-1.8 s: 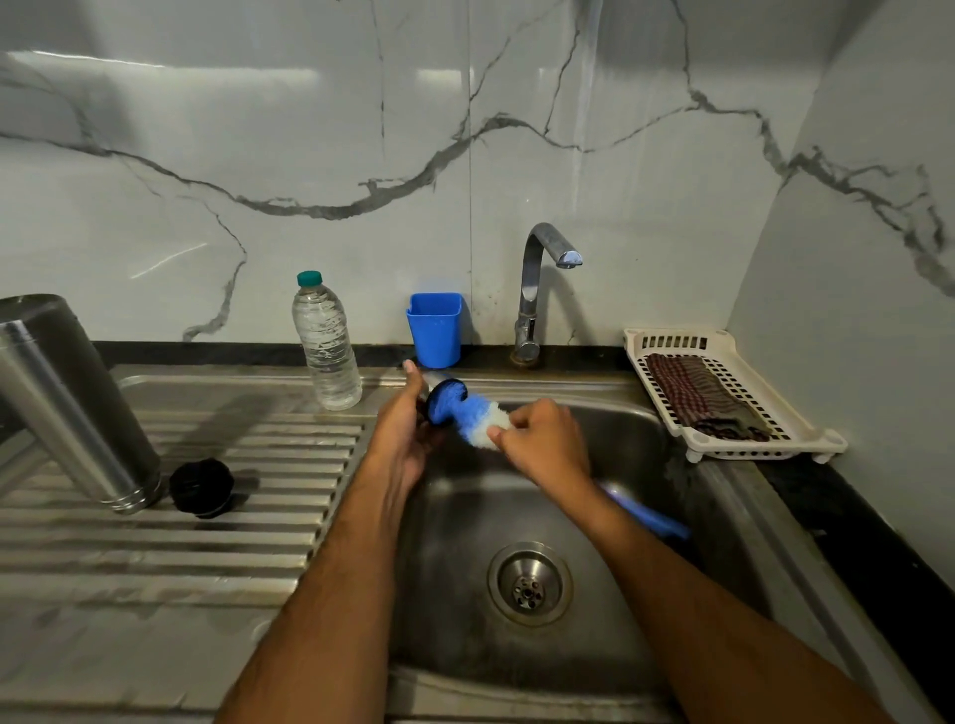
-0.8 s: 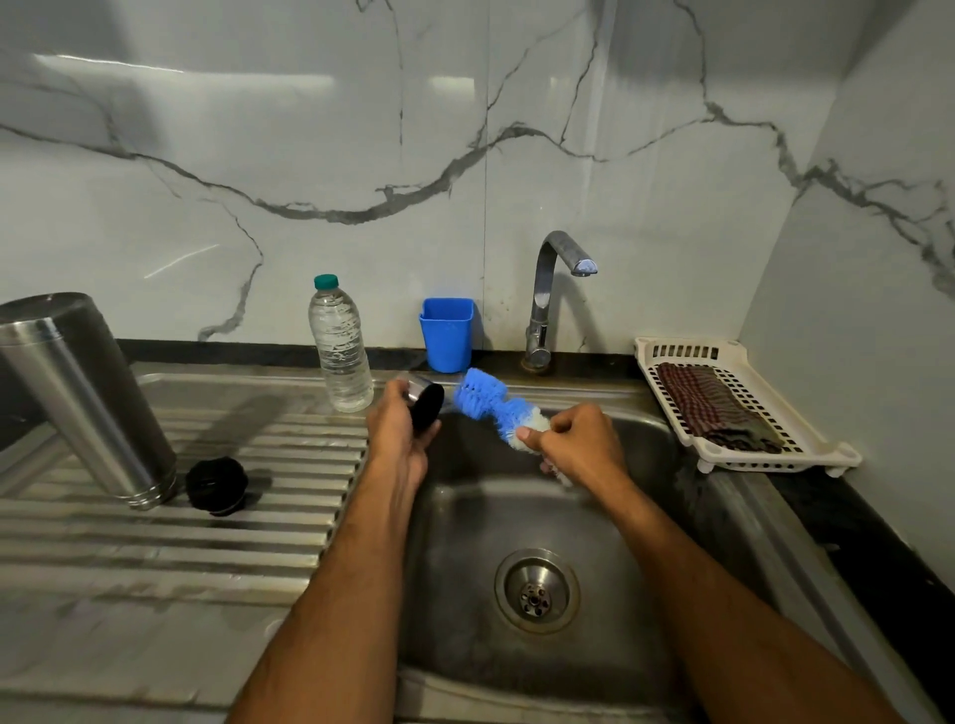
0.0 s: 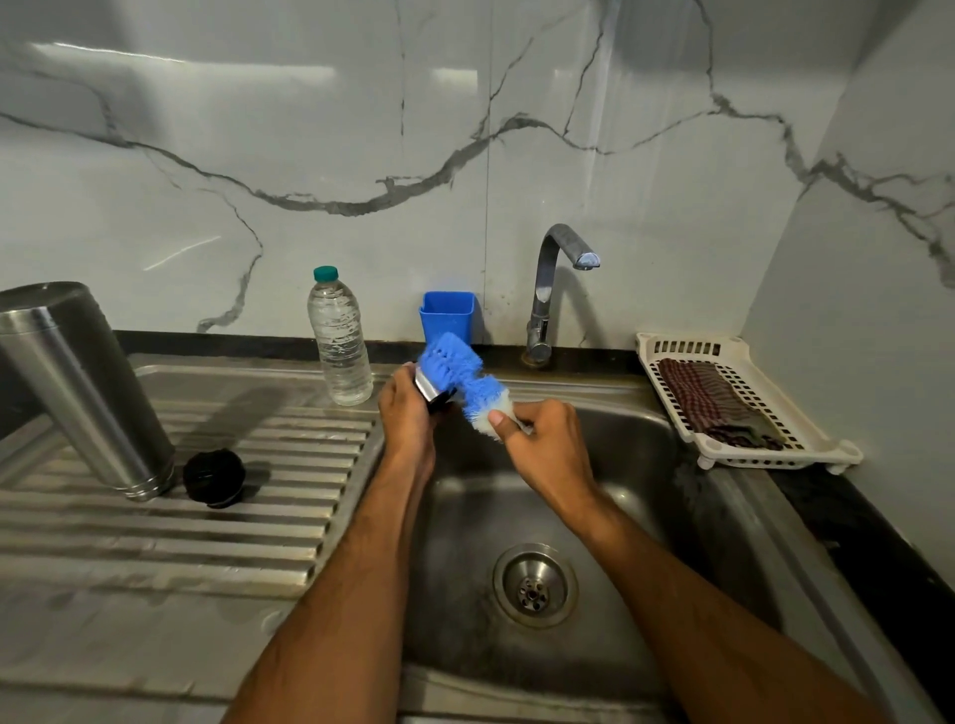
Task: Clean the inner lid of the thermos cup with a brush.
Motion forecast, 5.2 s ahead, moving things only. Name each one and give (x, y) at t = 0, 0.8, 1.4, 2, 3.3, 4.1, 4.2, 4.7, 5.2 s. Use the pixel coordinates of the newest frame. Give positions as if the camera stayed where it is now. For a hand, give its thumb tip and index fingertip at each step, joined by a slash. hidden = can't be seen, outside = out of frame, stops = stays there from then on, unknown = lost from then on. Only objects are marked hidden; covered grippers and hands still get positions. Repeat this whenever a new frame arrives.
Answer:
blue and white bottle brush: (492, 411) (508, 404) (496, 403) (486, 403) (495, 411) (518, 394) (506, 400) (502, 404) (512, 401)
steel thermos lid with black lining: (430, 387) (438, 378) (441, 390) (431, 380) (429, 383) (455, 392) (450, 396) stops
left hand: (413, 372)/(422, 367) (436, 365)/(437, 361) (419, 354)/(448, 367) (415, 359)/(438, 365) (404, 358)/(438, 369) (455, 383)/(452, 373) (448, 380)/(443, 372) (449, 383)/(442, 372) (457, 395)/(446, 377)
right hand: (494, 410)/(497, 416) (509, 406)/(513, 421) (498, 405)/(507, 426) (491, 405)/(495, 416) (499, 412)/(506, 422) (520, 393)/(526, 400) (509, 400)/(518, 410) (504, 409)/(511, 425) (512, 405)/(524, 409)

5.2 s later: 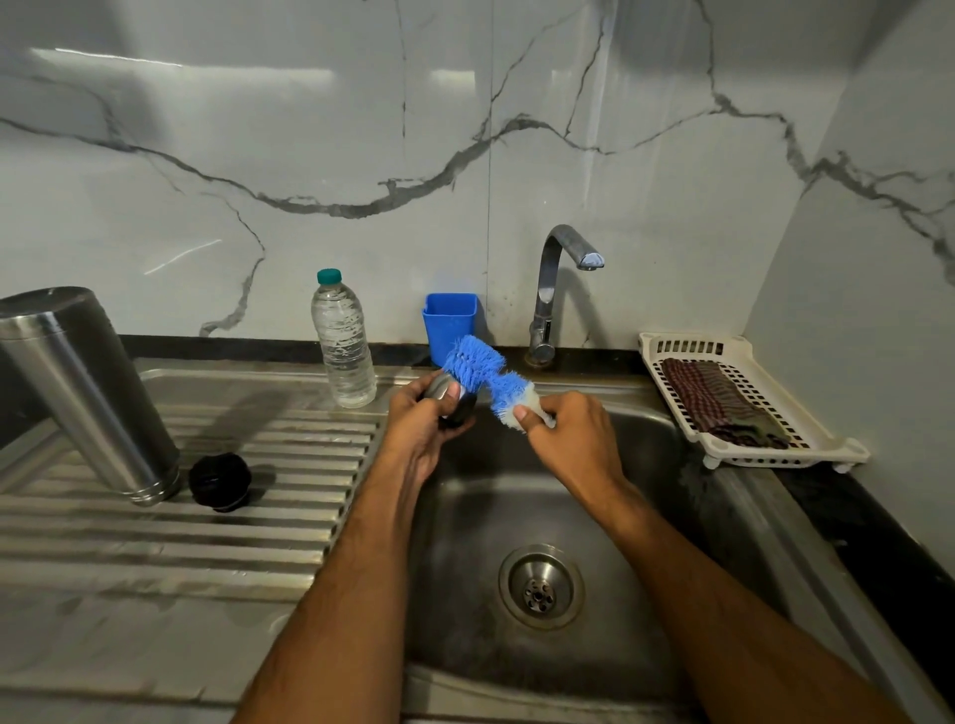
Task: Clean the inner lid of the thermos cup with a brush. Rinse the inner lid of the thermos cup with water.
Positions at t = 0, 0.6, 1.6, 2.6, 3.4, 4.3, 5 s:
blue and white bottle brush: (516, 403) (507, 296) (471, 205) (484, 228) (481, 227) (475, 251) (475, 251)
steel thermos lid with black lining: (452, 399) (446, 395) (458, 391) (458, 393) (462, 396) (540, 413) (547, 411)
left hand: (461, 397)/(450, 379) (452, 377)/(437, 382) (462, 368)/(445, 384) (463, 370)/(444, 383) (472, 374)/(454, 386) (551, 391)/(520, 402) (560, 388)/(533, 401)
right hand: (517, 406)/(529, 411) (527, 286)/(525, 264) (453, 252)/(446, 246) (458, 283)/(455, 273) (472, 302)/(467, 296) (564, 348)/(567, 333) (548, 334)/(546, 324)

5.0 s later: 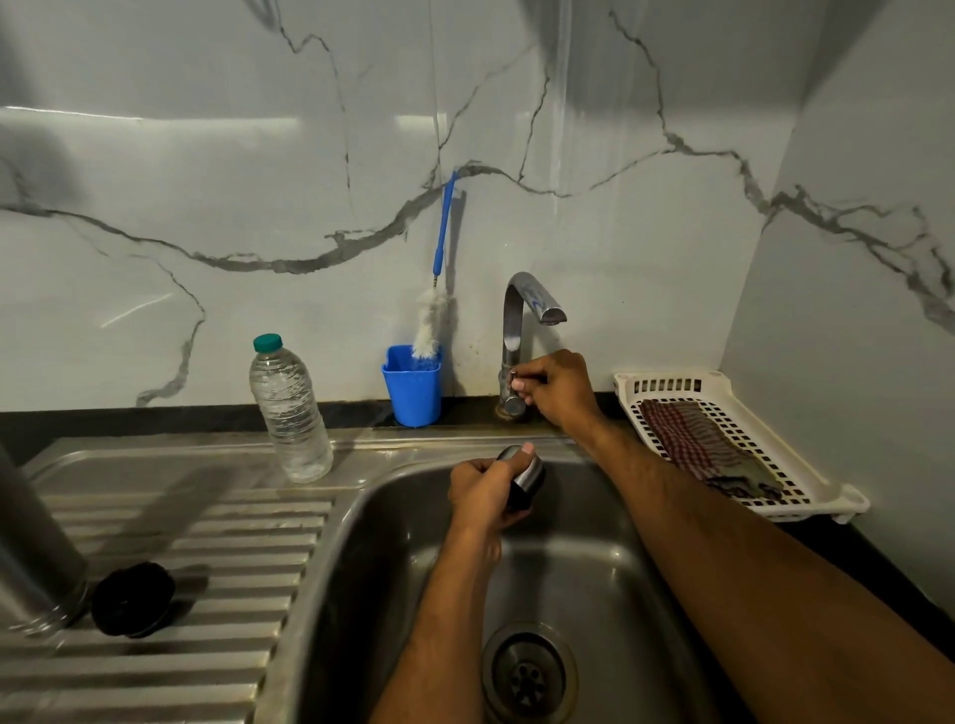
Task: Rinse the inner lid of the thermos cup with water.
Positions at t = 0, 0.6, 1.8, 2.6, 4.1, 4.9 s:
steel thermos lid with black lining: (521, 473) (524, 479) (540, 507) (530, 491) (524, 517) (529, 505)
left hand: (532, 448)/(506, 462) (535, 450)/(509, 468) (532, 499)/(536, 497) (501, 490)/(510, 499) (488, 506)/(498, 491) (513, 497)/(531, 499)
right hand: (517, 385)/(514, 373) (513, 386)/(512, 375) (530, 485)/(525, 484) (522, 519)/(528, 468) (529, 546)/(532, 496) (533, 539)/(536, 487)

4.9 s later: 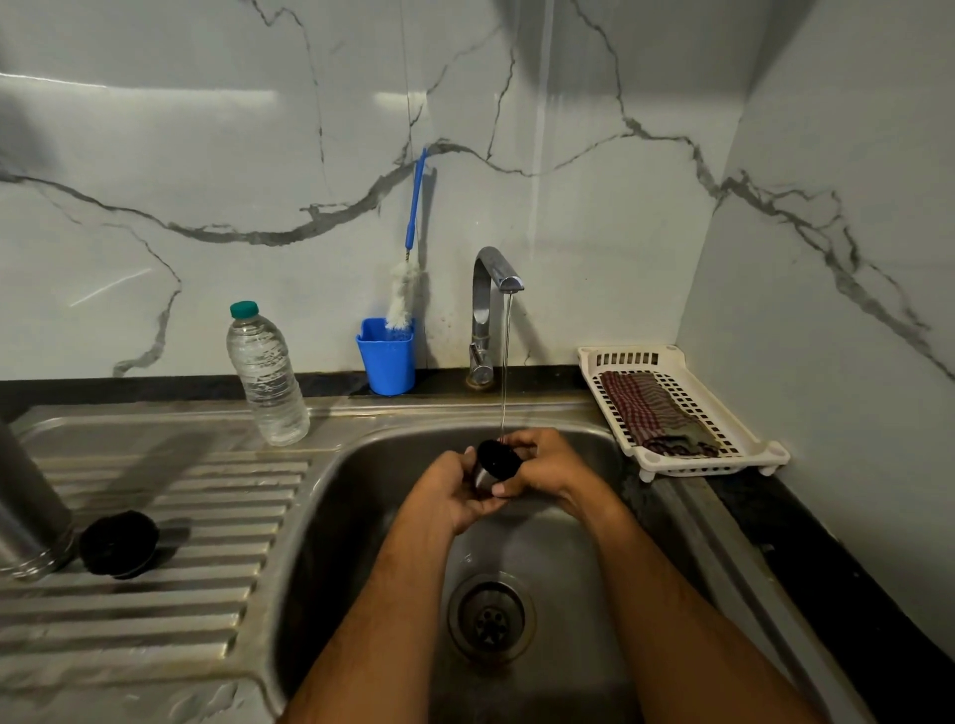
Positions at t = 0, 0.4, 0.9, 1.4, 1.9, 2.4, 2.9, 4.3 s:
steel thermos lid with black lining: (494, 464) (496, 460) (501, 459) (501, 457) (495, 454) (489, 449) (469, 452) (236, 525)
left hand: (479, 457)/(497, 459) (517, 458)/(483, 446) (526, 484)/(495, 444) (521, 478)/(495, 438) (518, 474)/(491, 435) (508, 470)/(482, 432) (485, 481)/(457, 433) (210, 539)/(204, 499)
right hand: (496, 494)/(502, 449) (528, 476)/(511, 472) (521, 412)/(517, 405) (474, 356)/(476, 342) (483, 347)/(486, 338) (497, 393)/(496, 377) (486, 480)/(464, 428) (214, 583)/(225, 503)

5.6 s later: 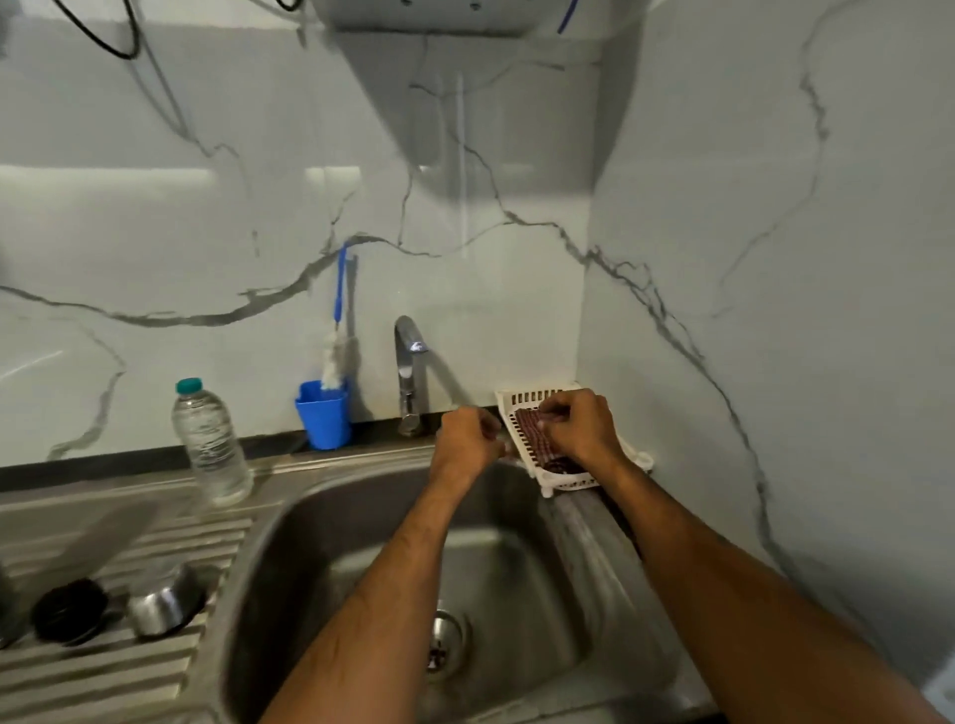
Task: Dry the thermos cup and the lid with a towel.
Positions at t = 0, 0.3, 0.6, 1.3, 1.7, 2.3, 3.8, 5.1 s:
stainless steel thermos body: (7, 609) (7, 609) (7, 609) (7, 609) (7, 609) (7, 609) (7, 609) outside
red checkered towel: (540, 439) (540, 439) (558, 439) (561, 431) (542, 400) (487, 454) (328, 508) (90, 505)
left hand: (507, 449)/(498, 433) (530, 426)/(523, 423) (547, 421)/(528, 418) (548, 418)/(554, 405) (517, 401)/(540, 349) (446, 371)/(463, 397) (282, 411)/(262, 412) outside
right hand: (543, 427)/(538, 414) (569, 439)/(568, 426) (563, 450)/(568, 437) (579, 413)/(574, 406) (570, 363)/(544, 380) (462, 426)/(469, 368) (353, 462)/(323, 481) (58, 465)/(80, 461)

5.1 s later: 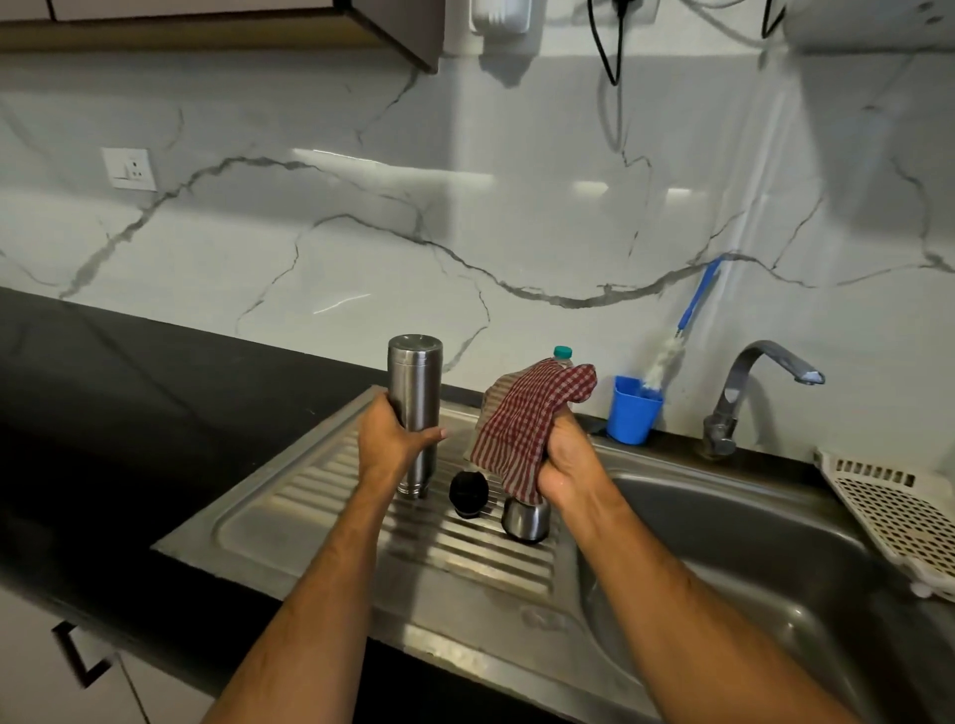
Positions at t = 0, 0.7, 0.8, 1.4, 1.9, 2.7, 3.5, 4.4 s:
stainless steel thermos body: (413, 411) (471, 378) (502, 378) (713, 466) (740, 513) (761, 474) (757, 509) (779, 492)
red checkered towel: (525, 422) (595, 424) (625, 426) (784, 444) (770, 461) (810, 490) (786, 512) (797, 477)
left hand: (451, 436)/(403, 404) (506, 403)/(459, 366) (540, 405)/(492, 362) (758, 496)/(714, 456) (802, 536)/(756, 476) (774, 510)/(761, 438) (727, 510)/(747, 455) (845, 576)/(761, 445)
right hand: (527, 386)/(514, 387) (605, 390)/(585, 387) (636, 391)/(613, 389) (762, 420)/(770, 384) (760, 439)/(762, 429) (835, 431)/(776, 438) (776, 466)/(787, 451) (787, 408)/(786, 391)

